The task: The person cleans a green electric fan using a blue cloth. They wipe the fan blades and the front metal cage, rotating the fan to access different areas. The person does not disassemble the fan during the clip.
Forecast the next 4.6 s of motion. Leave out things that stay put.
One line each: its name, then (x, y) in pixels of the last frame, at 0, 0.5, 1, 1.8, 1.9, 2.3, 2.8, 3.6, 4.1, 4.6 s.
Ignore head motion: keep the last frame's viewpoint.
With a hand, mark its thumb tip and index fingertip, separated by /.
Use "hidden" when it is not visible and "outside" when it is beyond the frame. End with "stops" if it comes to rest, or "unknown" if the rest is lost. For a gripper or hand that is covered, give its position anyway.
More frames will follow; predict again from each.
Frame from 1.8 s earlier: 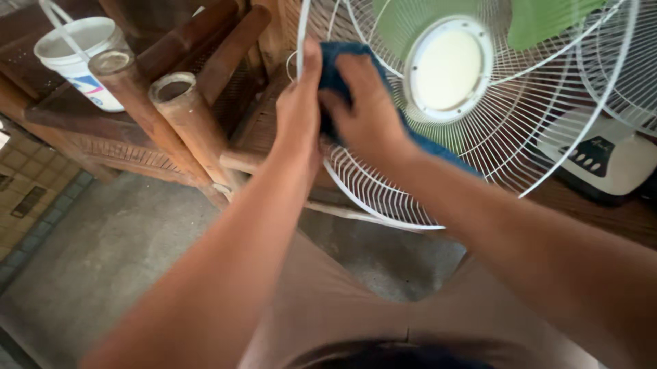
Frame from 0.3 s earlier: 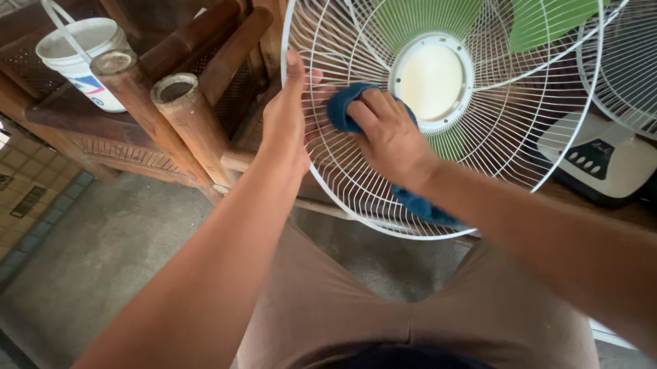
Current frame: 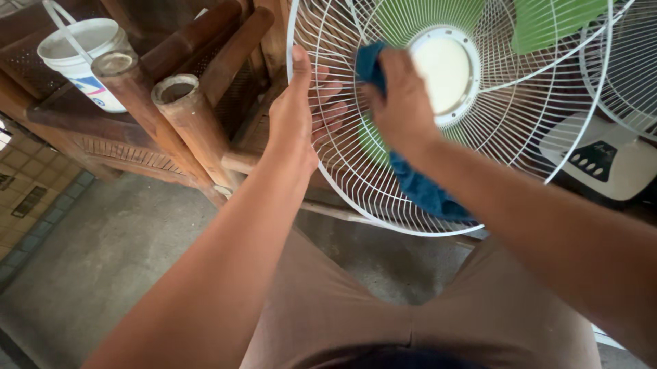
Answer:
white wire fan front grille: (445, 78) (408, 88) (437, 81) (423, 77) (441, 79) (439, 73) (447, 70) (425, 65) (428, 67) (439, 71)
blue cloth: (409, 169) (433, 140) (433, 177) (434, 146) (433, 165) (431, 148) (442, 158) (416, 174) (410, 180) (406, 180)
left hand: (297, 49)/(326, 75) (266, 72)/(299, 91) (284, 64)/(319, 88) (272, 78)/(308, 92) (284, 71)/(321, 86) (286, 55)/(320, 74) (295, 47)/(327, 70) (280, 50)/(311, 72) (273, 55)/(307, 75) (282, 63)/(315, 82)
right hand: (366, 84)/(379, 56) (478, 53)/(478, 56) (393, 89)/(404, 69) (366, 145)/(353, 126) (346, 156)/(332, 136) (357, 138)/(346, 118) (351, 146)/(338, 127) (406, 174)/(381, 163) (397, 145)/(399, 120) (396, 136)/(380, 110)

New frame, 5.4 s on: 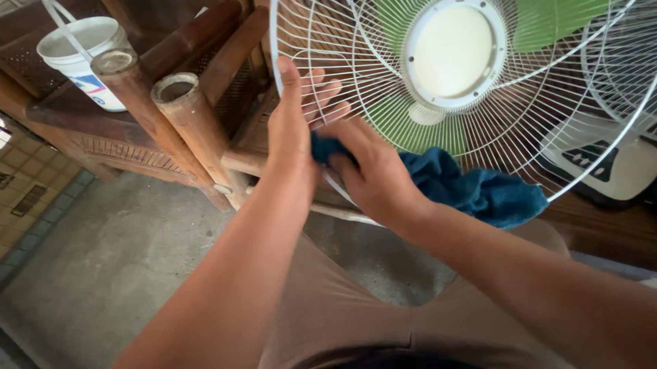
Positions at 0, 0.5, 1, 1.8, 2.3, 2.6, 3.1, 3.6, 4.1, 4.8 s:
white wire fan front grille: (458, 57) (463, 57) (448, 47) (391, 53) outside outside outside outside outside outside
blue cloth: (447, 182) (445, 173) (456, 178) (359, 144) (339, 51) (357, 19) (437, 34) (453, 66) outside outside
left hand: (283, 64)/(323, 77) (288, 54)/(327, 69) (272, 48)/(311, 66) (213, 45)/(263, 66) outside outside outside outside outside outside
right hand: (342, 165)/(331, 142) (343, 154)/(327, 128) (366, 176)/(350, 157) (303, 41)/(302, 22) outside outside outside (524, 9)/outside outside outside

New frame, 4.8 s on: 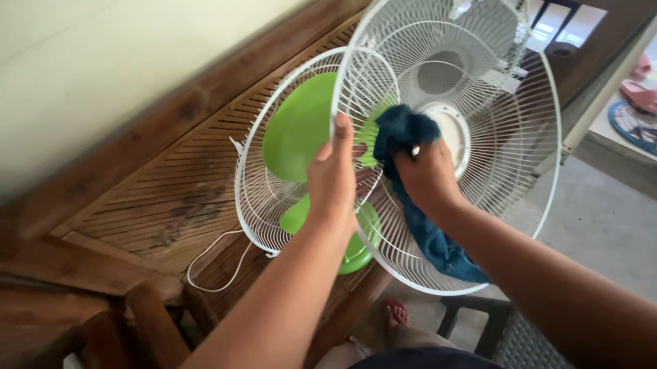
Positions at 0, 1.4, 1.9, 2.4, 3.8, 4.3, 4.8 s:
white wire fan front grille: (443, 137) (417, 114) (435, 111) (445, 115) (441, 87) (467, 92) (468, 99)
blue cloth: (413, 200) (375, 186) (376, 157) (403, 180) (448, 194) (440, 185) (446, 196)
left hand: (341, 117)/(347, 127) (300, 92)/(318, 107) (319, 92)/(333, 108) (325, 109)/(351, 123) (325, 80)/(341, 89) (339, 96)/(363, 109) (338, 98)/(363, 113)
right hand: (389, 152)/(396, 134) (376, 205)/(377, 190) (365, 149)/(363, 122) (384, 158)/(386, 138) (408, 231)/(401, 201) (395, 208)/(394, 196) (416, 148)/(419, 135)

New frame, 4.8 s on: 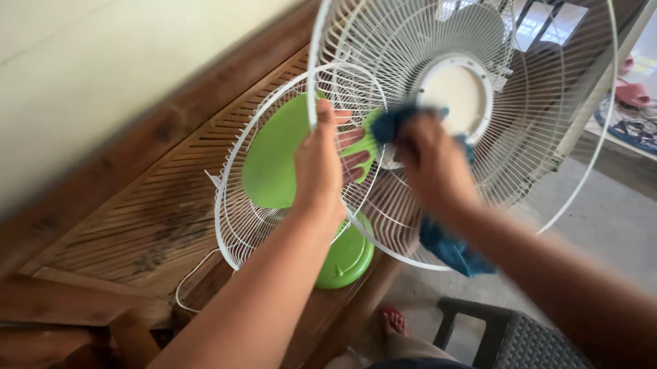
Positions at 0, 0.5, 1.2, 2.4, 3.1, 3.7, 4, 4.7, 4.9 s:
white wire fan front grille: (457, 103) (480, 108) (473, 108) (445, 93) (471, 111) (480, 113) (439, 97) (464, 111) (472, 108)
blue cloth: (436, 200) (456, 191) (414, 195) (452, 169) (482, 227) (473, 211) (441, 193) (450, 205) (459, 208)
left hand: (321, 104)/(348, 118) (343, 105)/(368, 120) (336, 102)/(367, 120) (303, 95)/(335, 113) (327, 107)/(357, 128) (340, 117)/(366, 136) (297, 101)/(330, 115) (324, 105)/(356, 127) (331, 103)/(361, 126)
right hand: (404, 152)/(407, 137) (406, 134)/(407, 110) (393, 141)/(387, 121) (409, 172)/(411, 153) (409, 84)/(409, 68) (393, 41)/(395, 27) (374, 220)/(364, 200) (397, 76)/(400, 65) (394, 68)/(400, 58)

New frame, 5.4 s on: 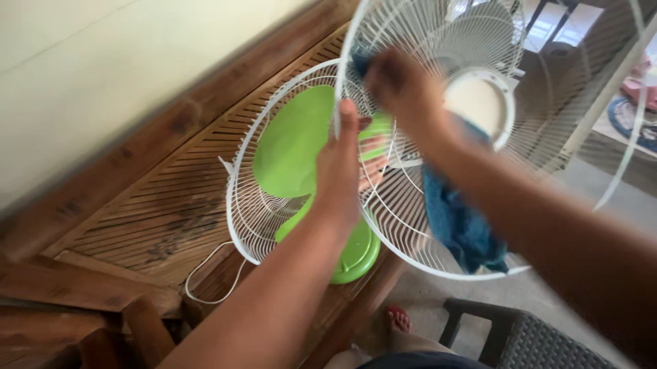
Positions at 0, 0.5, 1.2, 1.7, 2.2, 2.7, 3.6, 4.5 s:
white wire fan front grille: (480, 109) (429, 106) (446, 105) (489, 111) (479, 117) (455, 109) (470, 92) (486, 79)
blue cloth: (454, 200) (446, 180) (462, 170) (452, 196) (452, 203) (427, 203) (457, 170) (496, 176)
left hand: (343, 106)/(370, 130) (314, 101)/(339, 116) (318, 105)/(348, 125) (347, 106)/(379, 125) (334, 106)/(373, 128) (335, 94)/(355, 111) (338, 93)/(361, 110) (346, 93)/(372, 105)
right hand: (370, 79)/(372, 72) (443, 123)/(439, 125) (388, 168)/(390, 151) (372, 73)/(376, 54) (365, 116)/(359, 98) (456, 239)/(448, 235) (453, 113)/(463, 88) (398, 140)/(397, 115)

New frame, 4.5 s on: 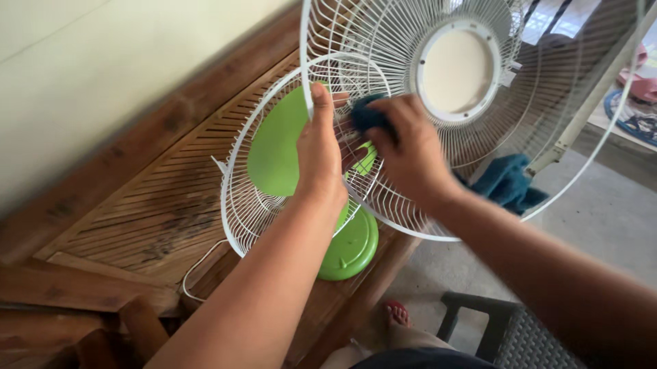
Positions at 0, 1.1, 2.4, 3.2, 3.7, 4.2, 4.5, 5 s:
white wire fan front grille: (462, 74) (411, 85) (409, 98) (441, 96) (437, 88) (417, 79) (389, 95) (406, 100)
blue cloth: (472, 174) (430, 189) (396, 201) (422, 195) (410, 194) (409, 191) (465, 149) (422, 164)
left hand: (316, 89)/(346, 101) (301, 107)/(330, 110) (285, 104)/(316, 118) (310, 103)/(347, 118) (300, 98)/(335, 113) (280, 88)/(318, 105) (273, 96)/(302, 115) (279, 104)/(314, 119)
right hand: (374, 137)/(372, 111) (362, 220)/(362, 182) (386, 167)/(380, 152) (351, 166)/(341, 136) (362, 197)/(349, 173) (366, 216)/(351, 192) (469, 114)/(469, 94) (386, 173)/(382, 153)

